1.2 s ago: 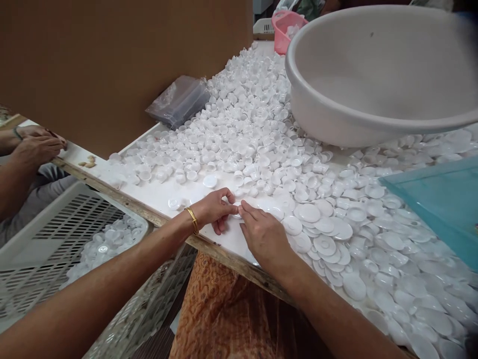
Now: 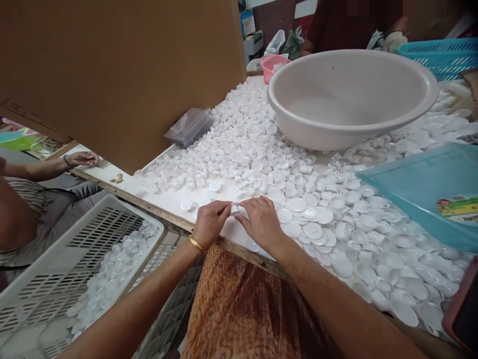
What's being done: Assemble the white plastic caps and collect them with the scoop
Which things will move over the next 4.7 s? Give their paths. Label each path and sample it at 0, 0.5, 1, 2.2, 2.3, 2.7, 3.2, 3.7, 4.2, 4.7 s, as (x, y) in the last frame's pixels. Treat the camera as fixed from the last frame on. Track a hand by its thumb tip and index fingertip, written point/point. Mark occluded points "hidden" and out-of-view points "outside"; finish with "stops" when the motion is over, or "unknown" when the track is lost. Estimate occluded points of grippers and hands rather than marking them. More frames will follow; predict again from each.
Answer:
white plastic cap: (235, 208) hidden hidden (204, 209) stops
white plastic cap: hidden hidden hidden hidden hidden (236, 196) (238, 198) (236, 197) (227, 204) (233, 206)
left hand: (229, 206)/(234, 205) (227, 219)/(233, 210) (228, 219)/(234, 211) (266, 216)/(262, 216) (253, 211)/(248, 211) (233, 193)/(230, 194) (242, 200)/(237, 195) (243, 198)/(233, 197) (228, 203)/(224, 197) (258, 195)/(257, 193)
right hand: (237, 216)/(239, 207) (237, 219)/(229, 211) (237, 220)/(227, 210) (269, 200)/(262, 197) (262, 200)/(256, 195) (238, 201)/(241, 194) (240, 200)/(244, 198) (240, 201)/(237, 203) (232, 208)/(229, 202) (267, 192)/(263, 192)

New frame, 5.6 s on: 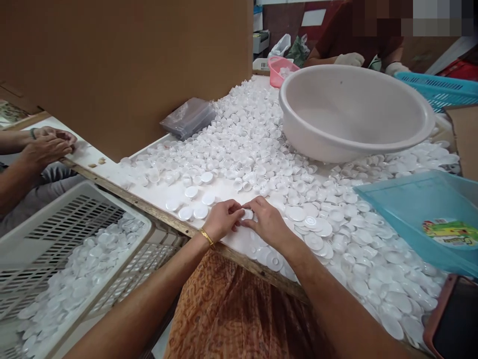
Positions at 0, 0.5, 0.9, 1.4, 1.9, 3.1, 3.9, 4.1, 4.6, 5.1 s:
white plastic cap: (247, 213) (243, 216) (244, 216) (244, 218) (245, 217) (242, 222) (241, 221) (241, 221) hidden hidden
left hand: (243, 211)/(243, 214) (244, 215)/(240, 214) (244, 218)/(240, 216) (253, 219)/(241, 214) (253, 218)/(243, 215) (247, 219)/(238, 221) (247, 220)/(238, 219) (247, 219)/(238, 218) (227, 229)/(232, 223) (241, 197)/(246, 188)
right hand: (243, 221)/(242, 209) (240, 222)/(242, 215) (242, 225)/(239, 211) (246, 215)/(244, 214) (246, 219)/(243, 213) (242, 228)/(245, 223) (244, 219)/(242, 218) (241, 220)/(241, 220) (274, 195)/(269, 190) (265, 201)/(265, 188)

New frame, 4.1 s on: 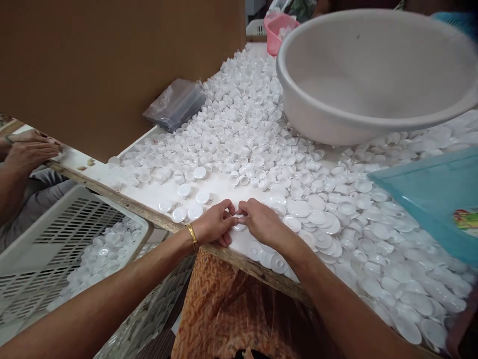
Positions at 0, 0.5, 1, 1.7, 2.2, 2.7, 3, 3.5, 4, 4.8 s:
white plastic cap: (239, 220) hidden hidden hidden hidden (205, 215) stops
left hand: (245, 219)/(236, 217) (222, 233)/(228, 224) (238, 194)/(244, 183) (237, 205)/(237, 213) (241, 220)/(236, 234) (245, 200)/(245, 203) (232, 191)/(234, 197) (243, 202)/(246, 200) (236, 218)/(251, 205) (243, 200)/(242, 194)
right hand: (239, 220)/(239, 219) (273, 191)/(268, 185) (264, 198)/(264, 183) (264, 197)/(262, 193) (264, 194)/(263, 197) (261, 198)/(260, 194) (262, 198)/(258, 190) (269, 206)/(270, 205) (272, 204)/(271, 206) (249, 205)/(241, 200)

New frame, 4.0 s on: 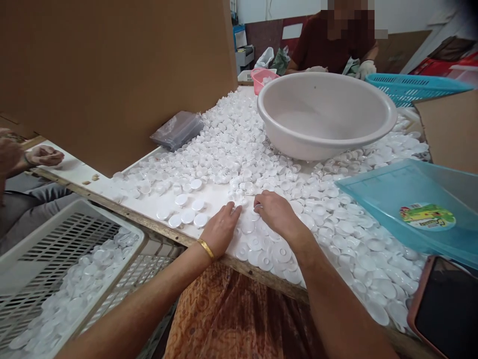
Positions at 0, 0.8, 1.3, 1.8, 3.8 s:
white plastic cap: hidden (231, 205) (231, 205) (229, 209) (240, 210)
left hand: (227, 222)/(240, 210) (232, 204)/(232, 200) (229, 207)/(231, 202) (231, 211)/(231, 209) (240, 209)/(240, 206)
right hand: (257, 208)/(257, 209) (237, 208)/(230, 204) (237, 210)/(229, 203) (232, 214)/(231, 210) unknown

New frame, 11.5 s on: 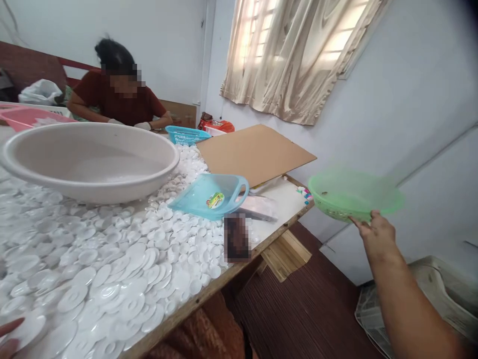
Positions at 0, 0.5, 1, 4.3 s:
white plastic cap: hidden (8, 355) (22, 346) (45, 300)

